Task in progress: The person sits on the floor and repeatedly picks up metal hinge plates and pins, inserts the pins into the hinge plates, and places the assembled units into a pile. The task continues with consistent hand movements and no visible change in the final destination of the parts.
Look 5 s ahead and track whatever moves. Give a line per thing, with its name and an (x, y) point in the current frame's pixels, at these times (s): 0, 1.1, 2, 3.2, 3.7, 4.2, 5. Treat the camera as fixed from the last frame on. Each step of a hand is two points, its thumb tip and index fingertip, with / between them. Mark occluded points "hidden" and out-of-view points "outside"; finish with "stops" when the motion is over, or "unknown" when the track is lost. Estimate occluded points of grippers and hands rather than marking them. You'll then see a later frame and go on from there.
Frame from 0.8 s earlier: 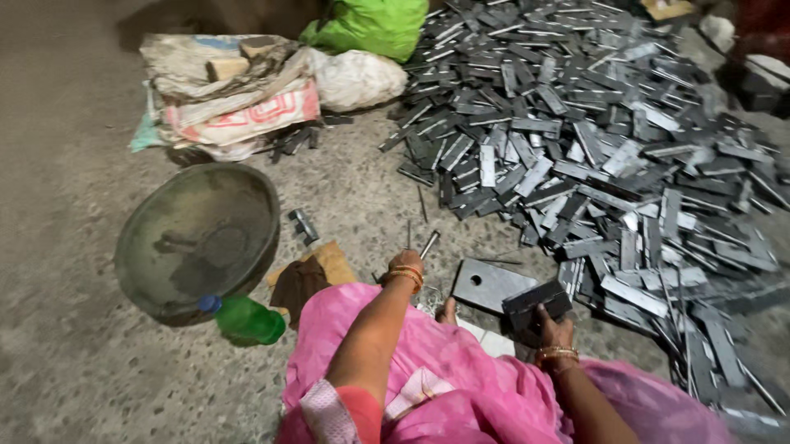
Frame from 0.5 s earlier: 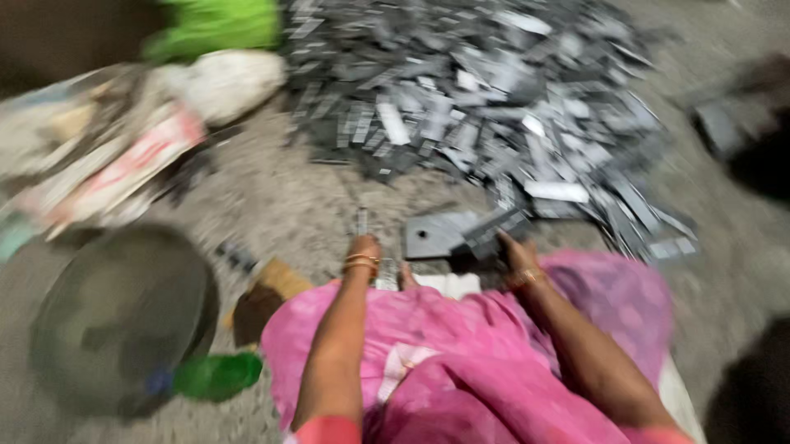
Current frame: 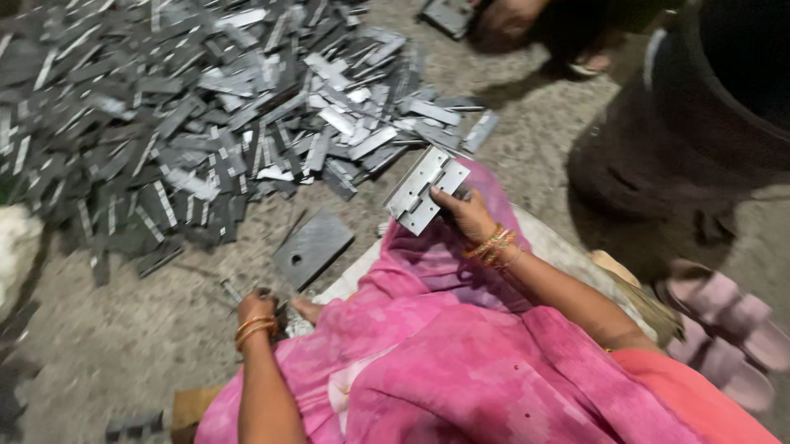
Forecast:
folded steel hinge: hidden hidden hidden (221, 239) (247, 265) (168, 260) (304, 255)
left hand: (275, 292)/(270, 284) (285, 285)/(279, 279) (299, 287)/(290, 284) (233, 256)/(220, 255) (244, 265)/(255, 269) (207, 268)/(196, 271) (308, 265)/(296, 267)
right hand: (435, 191)/(430, 186) (433, 178)/(421, 162) (347, 199)/(346, 197) (316, 231)/(316, 225) (325, 233)/(326, 228) stops

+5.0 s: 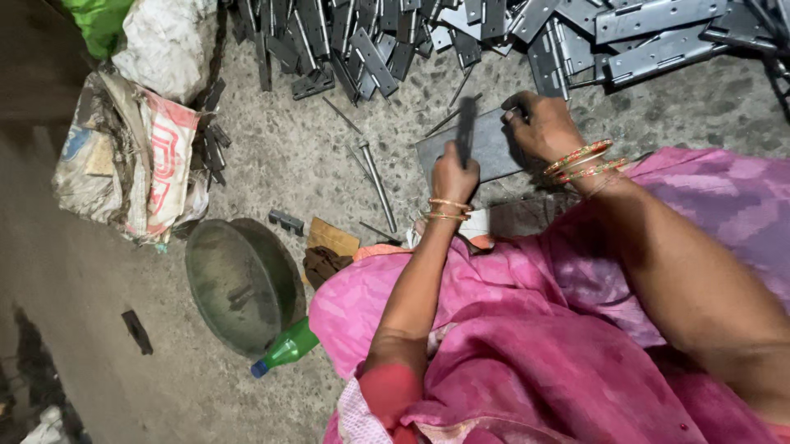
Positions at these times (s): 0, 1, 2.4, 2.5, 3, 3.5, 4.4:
folded steel hinge: (465, 133) (431, 116) (525, 116) (526, 115) (564, 97) (547, 98) (526, 87)
long steel rod with a head: (378, 186) (378, 186) (378, 186) (378, 186) (380, 179) (375, 165) (347, 174)
left hand: (465, 150)/(451, 145) (454, 140)/(440, 136) (489, 132)/(476, 118) (447, 147)/(438, 133) (394, 189)/(383, 188) (403, 188)/(396, 188) (361, 164)/(363, 166)
right hand: (506, 115)/(509, 104) (508, 118)/(509, 107) (505, 65)/(517, 63) (505, 75)/(522, 72) (535, 96)/(571, 73) (521, 107)/(565, 79) (503, 89)/(523, 49)

